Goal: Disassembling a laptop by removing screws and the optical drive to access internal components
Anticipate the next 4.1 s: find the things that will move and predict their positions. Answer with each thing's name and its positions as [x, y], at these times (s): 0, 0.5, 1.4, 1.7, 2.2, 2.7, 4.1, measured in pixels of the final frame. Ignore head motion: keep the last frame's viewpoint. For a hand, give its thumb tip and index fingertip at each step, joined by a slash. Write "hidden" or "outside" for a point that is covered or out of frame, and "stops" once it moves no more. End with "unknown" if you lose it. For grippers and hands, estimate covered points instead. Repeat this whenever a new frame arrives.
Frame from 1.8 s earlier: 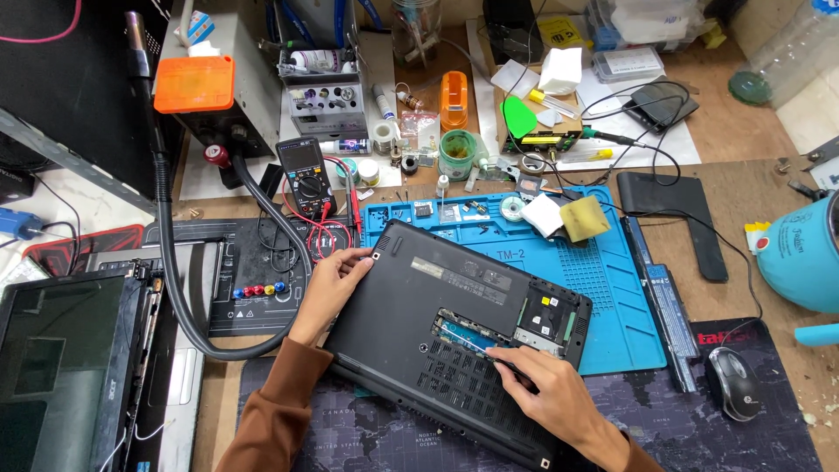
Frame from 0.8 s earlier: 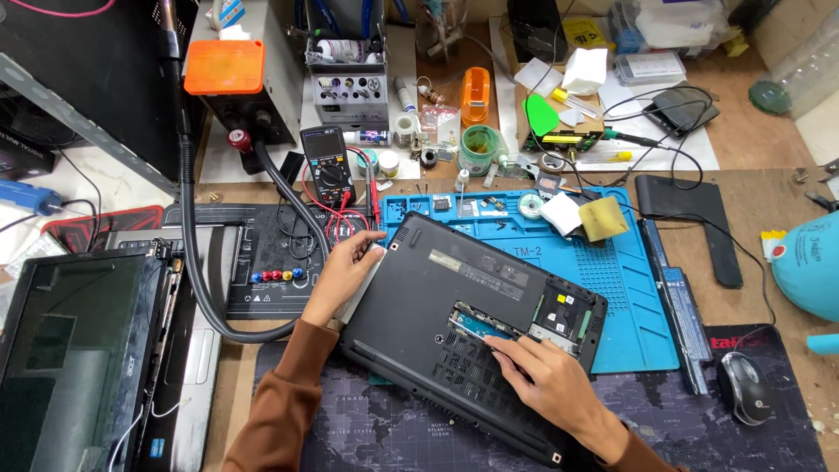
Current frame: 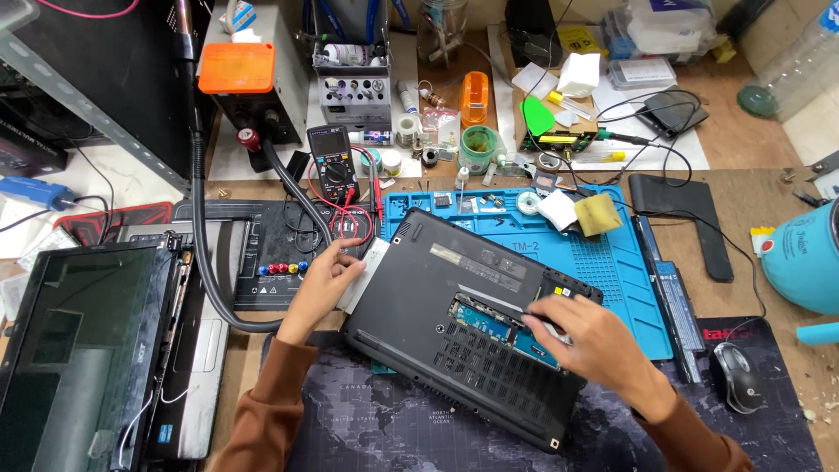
silver optical drive with yellow label: [363, 275] [364, 274] [363, 274] [364, 273] [352, 273] [341, 277] [344, 273]
long black-handled screwdriver: [527, 315] [441, 244] [404, 209] [400, 193] [400, 168] [395, 172] [407, 171]
left hand: [361, 264]/[363, 242] [353, 266]/[355, 245] [353, 270]/[356, 254] [354, 270]/[354, 254] [343, 264]/[344, 251] [321, 264]/[329, 258] [314, 265]/[319, 258]
right hand: [526, 328]/[529, 318] [430, 259]/[455, 262] [389, 222]/[411, 217] [390, 222]/[411, 210] [392, 213]/[411, 201] [386, 214]/[407, 205] [395, 213]/[414, 205]

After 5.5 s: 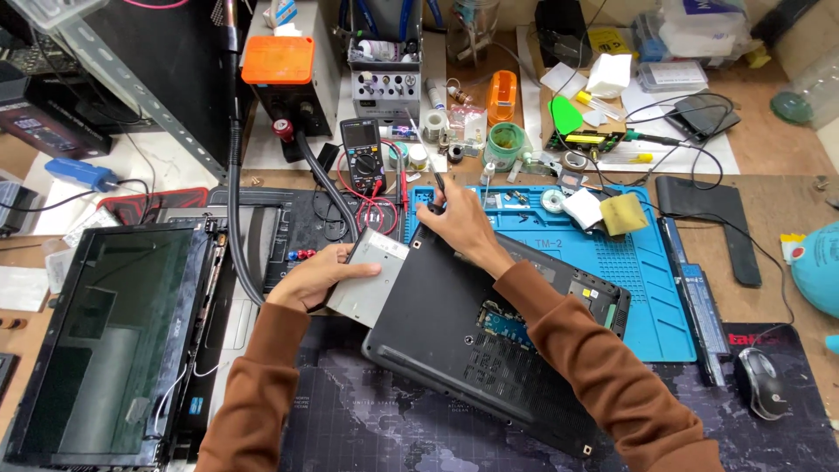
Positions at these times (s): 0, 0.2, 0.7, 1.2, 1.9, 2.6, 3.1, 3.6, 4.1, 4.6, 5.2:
silver optical drive with yellow label: [368, 277] [367, 277] [364, 281] [364, 285] [339, 281] [368, 267] [413, 258] [485, 265] [596, 266] [721, 238] [714, 181]
long black-handled screwdriver: [435, 173] [431, 173] [426, 180] [418, 190] [396, 205] [423, 209] [497, 239] [552, 259] hidden hidden hidden
left hand: [383, 274]/[384, 263] [382, 274]/[383, 262] [380, 278]/[382, 265] [380, 273]/[379, 267] [345, 264]/[345, 254] [367, 246]/[364, 245] [400, 218]/[404, 235] [476, 224]/[474, 240] [553, 243]/[554, 246] [630, 245]/[639, 252] [615, 235]/[630, 241]
right hand: [418, 211]/[439, 205] [418, 212]/[436, 206] [415, 215]/[433, 209] [409, 223]/[429, 216] [394, 244]/[410, 234] [413, 236]/[431, 235] [500, 251]/[500, 243] [557, 267]/[556, 258] [624, 279]/[611, 258] [741, 250]/[729, 253] [718, 194]/[710, 203]

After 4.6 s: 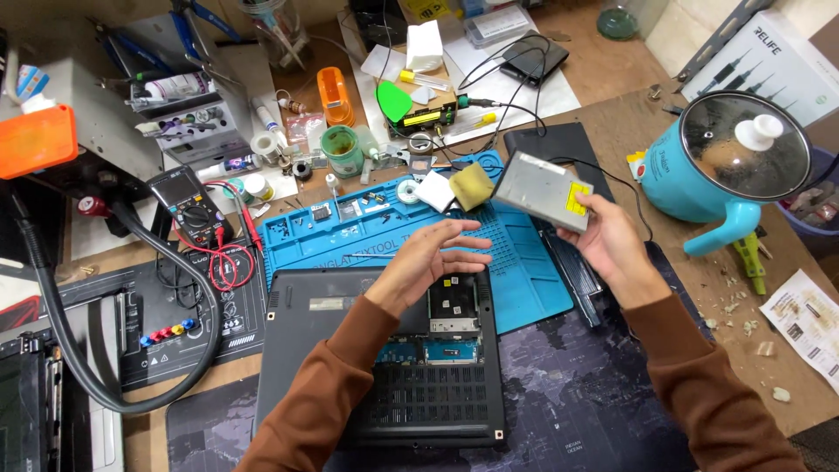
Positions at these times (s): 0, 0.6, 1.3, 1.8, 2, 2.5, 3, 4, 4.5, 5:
silver optical drive with yellow label: [543, 191] [542, 128] [546, 116] [540, 110] [540, 109] [523, 104] stops
left hand: [461, 226]/[480, 226] [446, 219]/[469, 218] [422, 214]/[445, 211] [428, 213]/[451, 211] [421, 214]/[444, 211] [416, 218]/[440, 212] [400, 230]/[415, 225] [253, 293]/[260, 302] [273, 304]/[266, 310] [280, 303]/[271, 301]
right hand: [577, 191]/[573, 195] [559, 135]/[559, 144] [565, 132]/[579, 134] [566, 129]/[572, 128] [567, 128]/[575, 126] [551, 119]/[574, 117] [545, 125]/[578, 110] [423, 344]/[410, 309] [427, 342]/[422, 312] [441, 324]/[447, 295]

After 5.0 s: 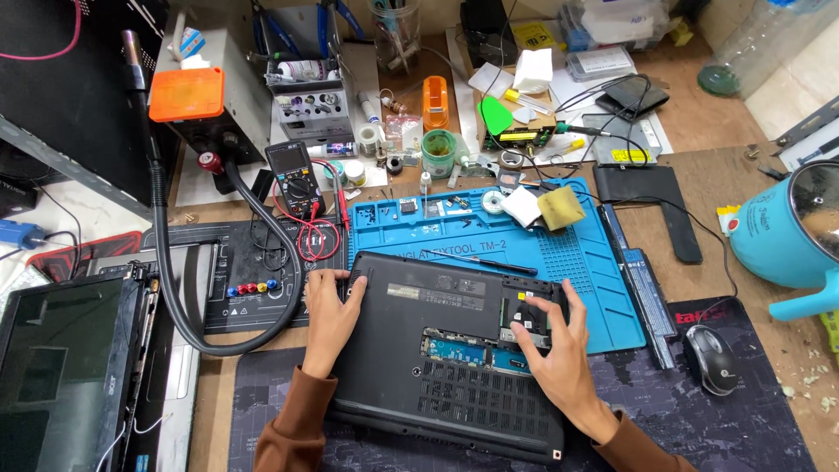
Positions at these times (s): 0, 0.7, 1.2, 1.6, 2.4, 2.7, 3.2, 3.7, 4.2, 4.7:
black laptop with open bottom bays: [450, 351] [445, 352] [456, 353] [475, 336] [454, 333] [452, 330] [436, 296] [434, 294] [457, 338] [460, 354]
left hand: [361, 280]/[350, 277] [359, 269]/[352, 260] [345, 284]/[346, 260] [336, 307]/[331, 281] [310, 290]/[309, 268] [311, 270]/[306, 251] [299, 254]/[299, 241] [300, 259]/[298, 244] [351, 307]/[348, 313] [376, 319]/[353, 323]
right hand: [515, 330]/[525, 304] [536, 324]/[557, 290] [587, 325]/[604, 291] [617, 289]/[640, 251] [591, 290]/[620, 243] [577, 296]/[611, 242] [594, 278]/[569, 250] [567, 293]/[571, 249] [544, 264]/[539, 244] [530, 293]/[536, 261]

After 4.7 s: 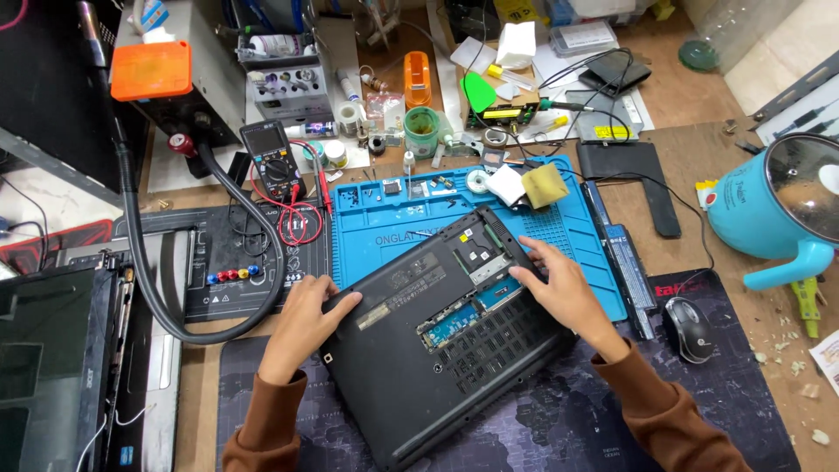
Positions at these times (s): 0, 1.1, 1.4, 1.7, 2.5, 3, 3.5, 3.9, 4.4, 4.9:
black laptop with open bottom bays: [446, 332] [451, 339] [448, 340] [450, 340] [447, 341] [447, 341] [443, 339] [422, 282] [424, 274] [409, 270]
long black-handled screwdriver: [465, 240] [465, 240] [465, 240] [527, 250] [525, 250] [510, 219] [549, 221] [626, 163] [692, 152] [662, 147]
left hand: [360, 300]/[338, 305] [378, 282]/[363, 290] [380, 275]/[360, 292] [380, 278]/[358, 293] [380, 281]/[357, 295] [385, 294]/[356, 297] [377, 295]/[351, 298] [319, 268]/[307, 270] [301, 276]/[291, 279] [296, 275]/[284, 281]
right hand: [513, 268]/[518, 237] [527, 246]/[512, 232] [524, 247]/[513, 239] [522, 257]/[518, 244] [528, 255]/[520, 244] [544, 228]/[546, 223] [565, 246]/[559, 253] [597, 225]/[582, 226] [628, 233]/[610, 228] [612, 214]/[596, 212]

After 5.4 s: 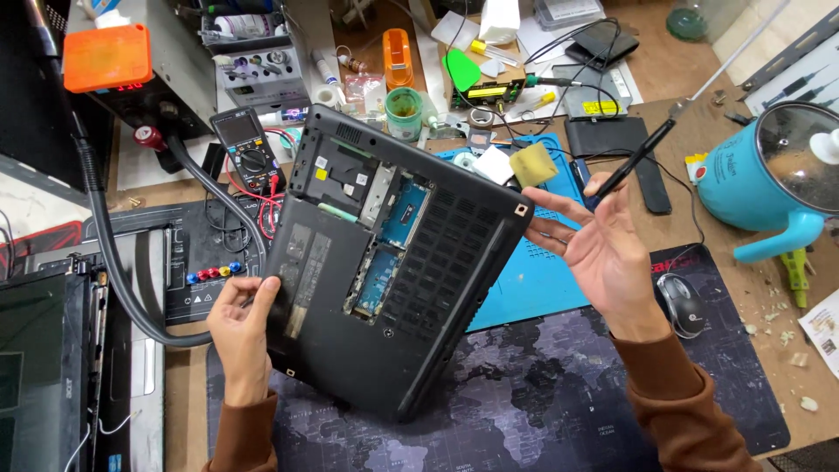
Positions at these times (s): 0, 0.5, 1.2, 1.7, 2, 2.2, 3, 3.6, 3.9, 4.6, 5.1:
black laptop with open bottom bays: [391, 262] [388, 266] [393, 265] [421, 303] [418, 316] [416, 314] [418, 320] [417, 319] [418, 322] [426, 325] [430, 330]
long black-handled screwdriver: [675, 115] [716, 147] [692, 139] [568, 191] [507, 201] [473, 204] [474, 237] [502, 179] [490, 187] [506, 248] [493, 191]
left hand: [271, 279]/[264, 290] [262, 290]/[257, 298] [268, 292]/[258, 298] [337, 274]/[318, 287] [338, 281]/[321, 301] [337, 284]/[320, 300] [332, 296]/[322, 299] [366, 258]/[360, 251] [387, 226]/[381, 210] [383, 220]/[393, 211] [395, 223]/[399, 218]
right hand: [608, 198]/[583, 198] [626, 220]/[607, 222] [623, 210]/[602, 209] [581, 228]/[573, 226] [530, 241]/[521, 238] [515, 243]/[506, 238] [538, 211]/[534, 210] [537, 161]/[590, 126] [497, 167]/[511, 122] [502, 216]/[502, 182] [499, 181]/[515, 135]

